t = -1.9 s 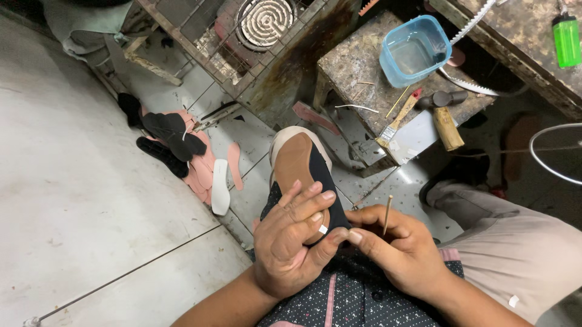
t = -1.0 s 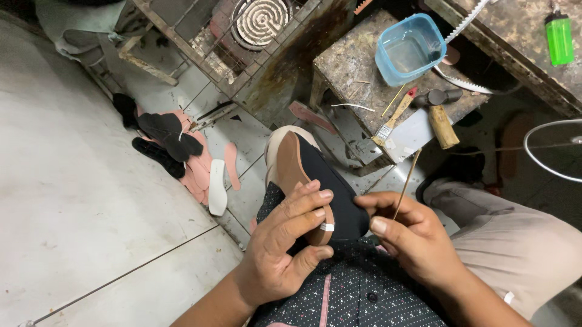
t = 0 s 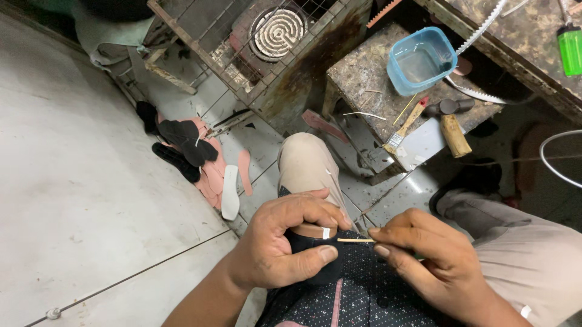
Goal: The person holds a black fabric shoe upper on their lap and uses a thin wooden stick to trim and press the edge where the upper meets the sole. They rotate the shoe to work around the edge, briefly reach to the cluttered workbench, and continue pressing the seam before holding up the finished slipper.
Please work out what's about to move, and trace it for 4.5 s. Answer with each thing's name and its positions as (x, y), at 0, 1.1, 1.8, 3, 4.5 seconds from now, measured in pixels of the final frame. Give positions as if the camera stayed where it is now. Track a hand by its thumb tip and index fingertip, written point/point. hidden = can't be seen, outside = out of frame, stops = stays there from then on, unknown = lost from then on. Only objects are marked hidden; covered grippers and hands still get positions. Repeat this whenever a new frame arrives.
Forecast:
black loafer with tan sole: (314, 253) (316, 257) (327, 231) (335, 228) (343, 239)
thin wooden stick: (373, 241) (383, 242) (390, 229) (396, 242) (408, 264)
small white tape strip: (326, 233) (336, 241) (352, 221) (361, 220) (364, 231)
left hand: (325, 255)/(328, 227) (338, 260)/(341, 237) (334, 241)/(348, 186) (349, 233)/(361, 202) (357, 251)/(354, 222)
right hand: (384, 253)/(376, 233) (389, 256)/(384, 234) (365, 234)/(361, 217) (370, 240)/(366, 223) (374, 250)/(376, 229)

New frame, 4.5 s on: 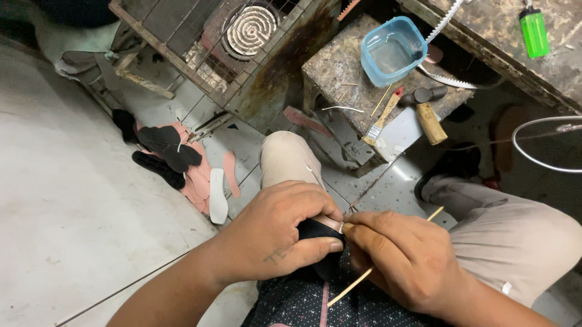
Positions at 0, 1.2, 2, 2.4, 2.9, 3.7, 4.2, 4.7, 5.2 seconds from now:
black loafer with tan sole: (321, 238) (329, 234) (308, 214) (331, 205) (329, 213) (283, 194) (347, 190) (380, 246) (379, 269)
thin wooden stick: (386, 257) (398, 252) (366, 215) (398, 195) (397, 201) (384, 112) (402, 105) stops
small white tape strip: (341, 228) (351, 226) (345, 210) (361, 201) (364, 205) (343, 196) (327, 191) (353, 229) (354, 260)
left hand: (335, 249)/(331, 221) (342, 257)/(345, 220) (316, 224)/(312, 167) (329, 203)/(310, 177) (298, 205)/(298, 161) (252, 150)/(280, 136) (323, 238)/(323, 165) (340, 189)/(354, 201) (371, 201)/(392, 209)
right hand: (353, 246)/(352, 225) (360, 252)/(358, 226) (351, 233)/(346, 186) (363, 222)/(360, 182) (362, 228)/(355, 180) (386, 122)/(389, 111) (363, 189)/(368, 126) (376, 241)/(381, 218) (364, 266)/(372, 237)

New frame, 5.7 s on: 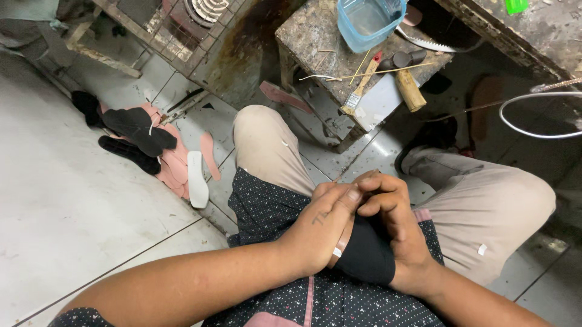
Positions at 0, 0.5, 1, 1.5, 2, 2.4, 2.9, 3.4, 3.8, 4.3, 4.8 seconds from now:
black loafer with tan sole: (366, 247) (389, 184) (302, 190) (296, 198) (310, 196) (310, 201) (283, 205) (297, 148) (368, 177) (265, 146) (242, 146)
small white tape strip: (337, 253) (384, 148) (336, 184) (330, 197) (341, 192) hidden hidden hidden hidden hidden hidden
left hand: (352, 196)/(362, 210) (345, 166)/(367, 140) (320, 193)/(338, 148) (320, 195)/(332, 172) (320, 196)/(326, 168) (312, 206)/(322, 166) (291, 198)/(321, 172) (309, 170)/(279, 94) (306, 172)/(331, 160) (248, 155)/(291, 139) (245, 161)/(263, 136)
right hand: (346, 256)/(365, 213) (405, 189)/(413, 141) (343, 255)/(336, 186) (348, 215)/(336, 194) (348, 204)/(352, 187) (349, 203)/(354, 193) (384, 171)/(393, 162) (357, 210)/(332, 214) (408, 196)/(384, 189) (376, 178)/(366, 172) (362, 174)/(352, 167)

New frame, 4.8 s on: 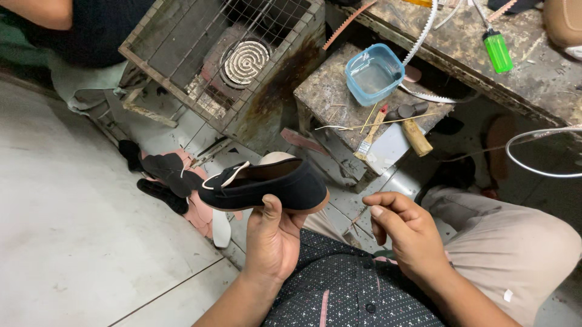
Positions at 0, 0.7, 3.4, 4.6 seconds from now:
black loafer with tan sole: (266, 186) (311, 193) hidden hidden
left hand: (268, 199)/(283, 177) (327, 230)/(325, 199) unknown
right hand: (377, 210)/(367, 204) (357, 270)/(355, 236) (565, 209)/(562, 206) (344, 244)/(342, 240)

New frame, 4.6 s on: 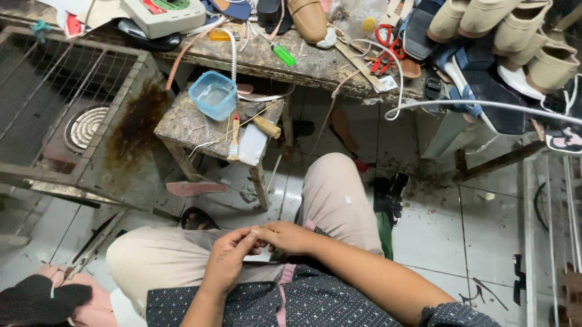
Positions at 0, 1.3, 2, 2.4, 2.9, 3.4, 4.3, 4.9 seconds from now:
left hand: (258, 229)/(266, 223) (249, 240)/(246, 222) (248, 241)/(245, 223) (242, 244)/(242, 224) (241, 239)/(237, 222) (243, 245)/(243, 226) (217, 231)/(218, 223) (152, 223)/(147, 224)
right hand: (249, 231)/(250, 236) (246, 249)/(250, 240) (242, 247)/(245, 240) (235, 251)/(244, 244) (236, 245)/(244, 240) (238, 261)/(246, 247) (254, 168)/(257, 164) outside

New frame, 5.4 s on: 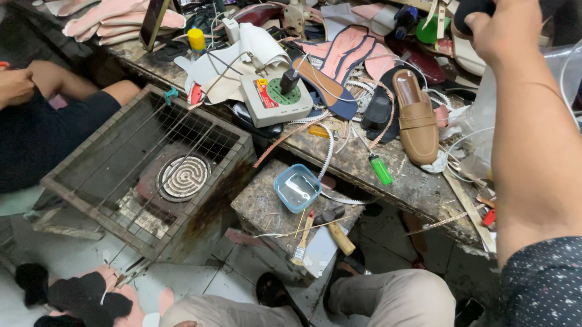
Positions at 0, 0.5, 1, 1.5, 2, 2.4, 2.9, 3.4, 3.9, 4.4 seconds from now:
black loafer with tan sole: (475, 13) (339, 293) outside outside outside outside outside outside outside outside
left hand: (202, 301)/(197, 300) outside/(236, 315) outside outside outside outside outside outside outside outside
right hand: (467, 16)/outside (399, 275)/(379, 249) outside/(301, 315) outside outside outside outside outside outside outside

